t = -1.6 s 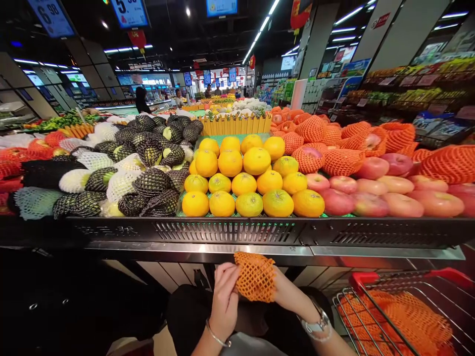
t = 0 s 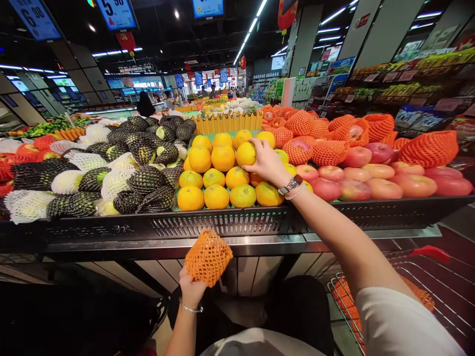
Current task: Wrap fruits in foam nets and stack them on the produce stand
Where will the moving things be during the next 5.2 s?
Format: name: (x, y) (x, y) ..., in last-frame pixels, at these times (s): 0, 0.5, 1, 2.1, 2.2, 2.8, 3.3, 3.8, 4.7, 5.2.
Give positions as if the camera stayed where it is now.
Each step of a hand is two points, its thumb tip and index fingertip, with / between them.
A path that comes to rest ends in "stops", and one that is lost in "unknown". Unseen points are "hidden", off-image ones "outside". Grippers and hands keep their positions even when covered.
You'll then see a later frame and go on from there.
orange foam net sleeve: (209, 257) (237, 243) (242, 246) (211, 267) (214, 269) (223, 275) (226, 263) (232, 252) (248, 252) (231, 249)
large yellow-orange citrus fruit: (248, 155) (292, 199) (264, 234) (211, 246) (215, 248) (224, 253) (233, 247) (238, 249) (248, 252) (229, 249)
left hand: (209, 262)/(208, 262) (241, 249)/(239, 233) (251, 259)/(258, 238) (215, 253)/(191, 240) (219, 254)/(192, 240) (223, 254)/(202, 238) (240, 256)/(213, 235) unknown
right hand: (244, 167)/(251, 141) (295, 208)/(307, 186) (260, 252)/(269, 218) (231, 266)/(235, 256) (229, 264)/(236, 259) (251, 266)/(250, 273) (247, 256)/(250, 260) (248, 249)/(252, 237) (264, 245)/(248, 235) unknown

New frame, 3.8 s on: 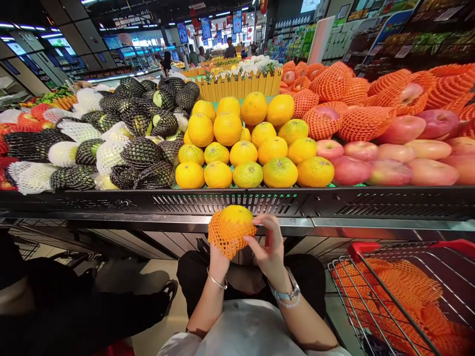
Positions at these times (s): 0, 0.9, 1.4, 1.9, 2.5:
orange foam net sleeve: (229, 234) (247, 234) (231, 229) (251, 235) (247, 243)
large yellow-orange citrus fruit: (237, 230) (247, 233) (229, 229) (251, 237) (247, 244)
right hand: (247, 233)/(252, 220) (265, 228)/(249, 216) unknown

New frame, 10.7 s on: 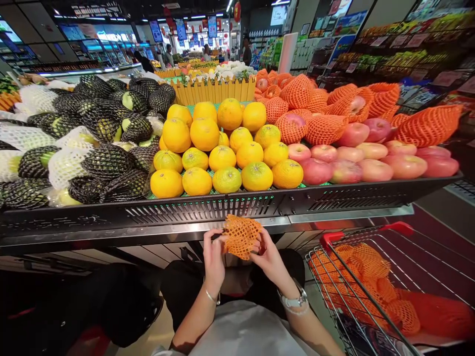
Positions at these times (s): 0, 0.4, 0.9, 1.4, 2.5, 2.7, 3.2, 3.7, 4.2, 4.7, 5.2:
orange foam net sleeve: (242, 237) (237, 254) (234, 249) (222, 253) (274, 231) (281, 228) (275, 244) (257, 239) (238, 238) (229, 233) (226, 233)
greenish-yellow citrus fruit: (227, 180) (227, 180) (227, 180) (227, 180) (227, 176) (216, 163) (239, 230) (237, 238) (230, 236) stops
left hand: (222, 236)/(224, 230) (247, 260)/(246, 251) (239, 248)/(242, 234) unknown
right hand: (248, 252)/(248, 229) (252, 255)/(244, 242) (248, 254)/(246, 230) (250, 243)/(244, 247) unknown

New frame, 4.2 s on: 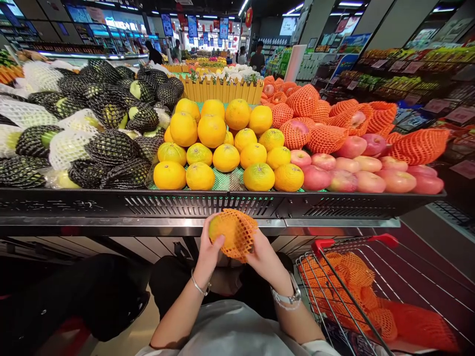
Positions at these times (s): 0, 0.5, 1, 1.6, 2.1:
orange foam net sleeve: (237, 234) (227, 229) (225, 229) (230, 170) (229, 176)
greenish-yellow citrus fruit: (229, 232) (226, 229) (227, 229) (230, 169) (229, 176)
left hand: (223, 233)/(217, 215) (222, 235)/(215, 217) (203, 233)/(214, 220) (219, 196)/(219, 180) (215, 190)/(215, 171)
right hand: (236, 246)/(231, 223) (233, 244)/(237, 215) (231, 265)/(249, 214) (234, 183)/(229, 156) (224, 196)/(227, 160)

